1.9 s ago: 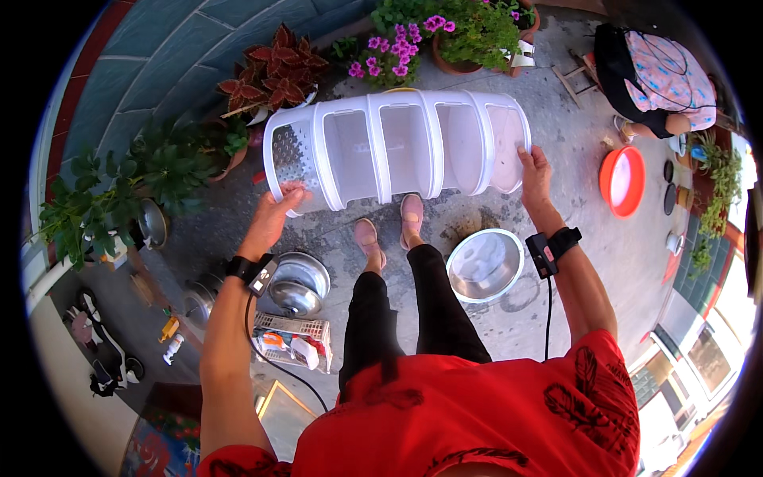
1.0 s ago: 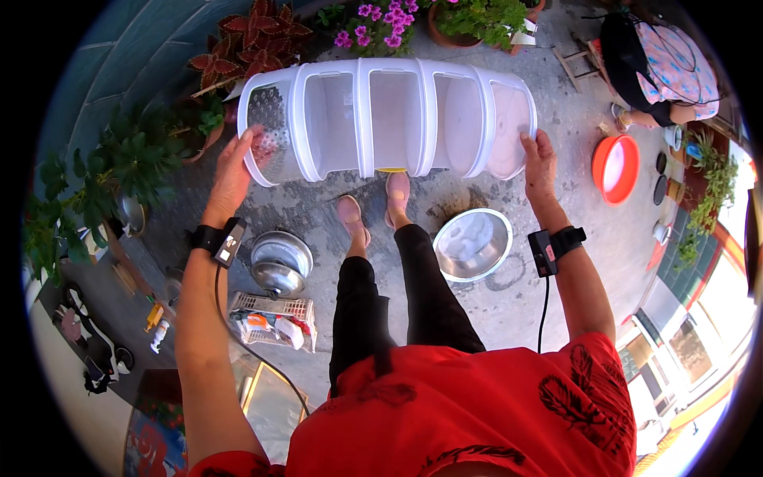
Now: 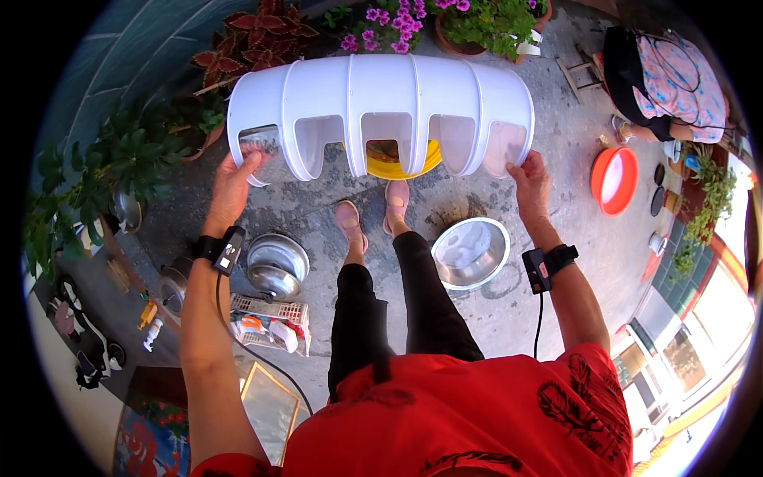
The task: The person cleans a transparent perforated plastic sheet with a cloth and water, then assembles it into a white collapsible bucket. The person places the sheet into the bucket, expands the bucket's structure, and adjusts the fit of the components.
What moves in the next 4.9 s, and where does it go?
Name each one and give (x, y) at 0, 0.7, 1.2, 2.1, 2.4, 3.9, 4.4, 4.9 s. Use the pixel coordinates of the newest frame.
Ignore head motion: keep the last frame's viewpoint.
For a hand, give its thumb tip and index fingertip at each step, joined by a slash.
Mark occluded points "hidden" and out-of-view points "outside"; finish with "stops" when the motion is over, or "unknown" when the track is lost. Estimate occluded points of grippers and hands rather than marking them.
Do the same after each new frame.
left hand: (255, 155)/(257, 147) (246, 145)/(251, 132) (240, 161)/(243, 145) (265, 175)/(273, 169) (263, 173)/(270, 168) (253, 146)/(257, 140) (167, 188)/(182, 166) (76, 276)/(94, 231)
right hand: (509, 166)/(516, 153) (507, 190)/(509, 175) (525, 154)/(526, 141) (503, 170)/(504, 161) (504, 162)/(504, 155) (510, 139)/(508, 130) (580, 140)/(578, 114) (719, 276)/(731, 192)

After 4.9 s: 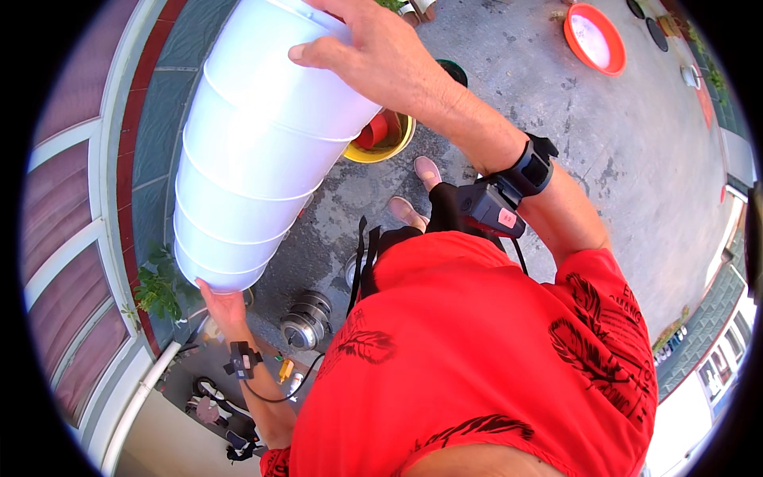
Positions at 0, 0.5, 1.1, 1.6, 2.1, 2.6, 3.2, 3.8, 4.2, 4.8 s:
left hand: (196, 279)/(205, 264) (211, 281)/(220, 268) (255, 211)/(265, 211) (273, 218)/(281, 217) (291, 205)/(296, 203) (303, 202)/(311, 199) (280, 189)/(291, 190) (267, 177)/(277, 180) (265, 173)/(274, 178) (265, 181)/(275, 183)
right hand: (303, 55)/(317, 11) (332, 109)/(344, 62) (382, 80)/(391, 66) (383, 92)/(390, 76) (401, 78)/(407, 63) (403, 75)/(409, 59) (405, 73)/(412, 63) (391, 62)/(393, 49) (414, 80)/(423, 68) (416, 91)/(409, 90)

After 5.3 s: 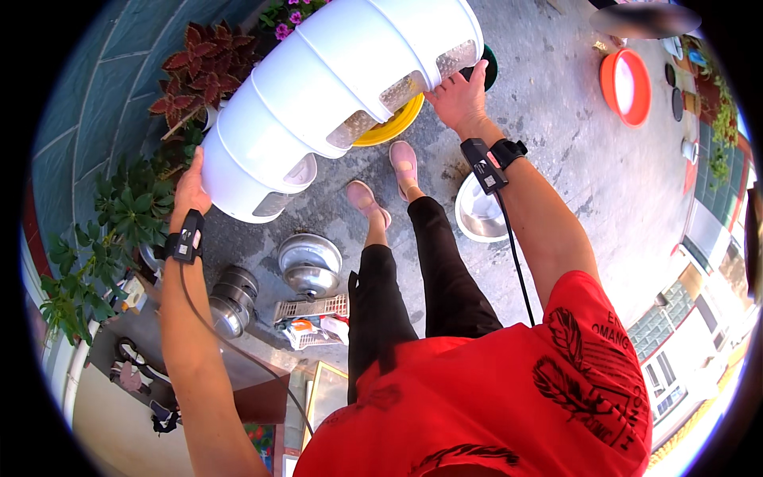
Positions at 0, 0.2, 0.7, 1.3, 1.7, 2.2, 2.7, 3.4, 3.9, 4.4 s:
left hand: (197, 148)/(210, 153) (196, 149)/(210, 154) (195, 152)/(209, 158) (201, 161)/(213, 164) stops
right hand: (486, 59)/(440, 64) (488, 64)/(437, 61) (477, 67)/(428, 57) (494, 65)/(454, 62) (489, 73)/(454, 73) (439, 96)/(413, 103) (462, 105)/(430, 102) (411, 128)/(377, 134) (409, 115)/(372, 119) (409, 117)/(377, 119)

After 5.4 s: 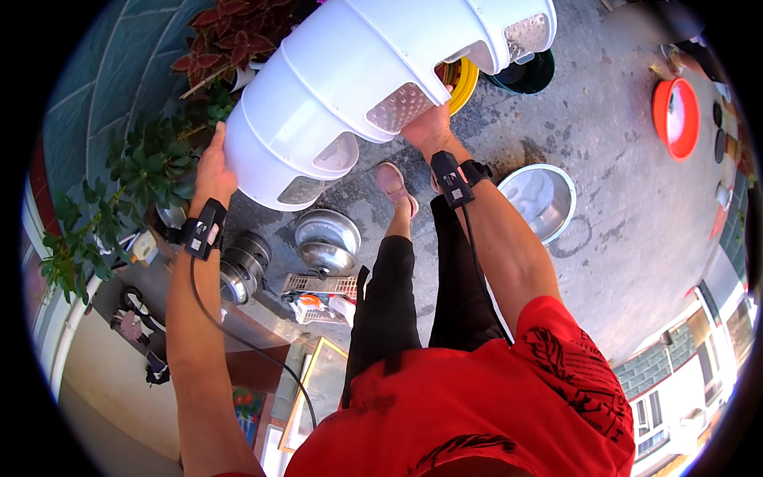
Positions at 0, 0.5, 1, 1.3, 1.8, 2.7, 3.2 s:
left hand: (218, 124)/(232, 125) (222, 127)/(237, 128) (224, 130)/(238, 131) (226, 130)/(238, 131) (226, 131)/(240, 133) (244, 141)/(259, 145) (253, 152)/(266, 152)
right hand: (449, 83)/(405, 71) (455, 84)/(408, 71) (450, 84)/(403, 71) (443, 81)/(401, 74) (435, 105)/(417, 100) (473, 125)/(461, 123) (504, 66)/(481, 69)

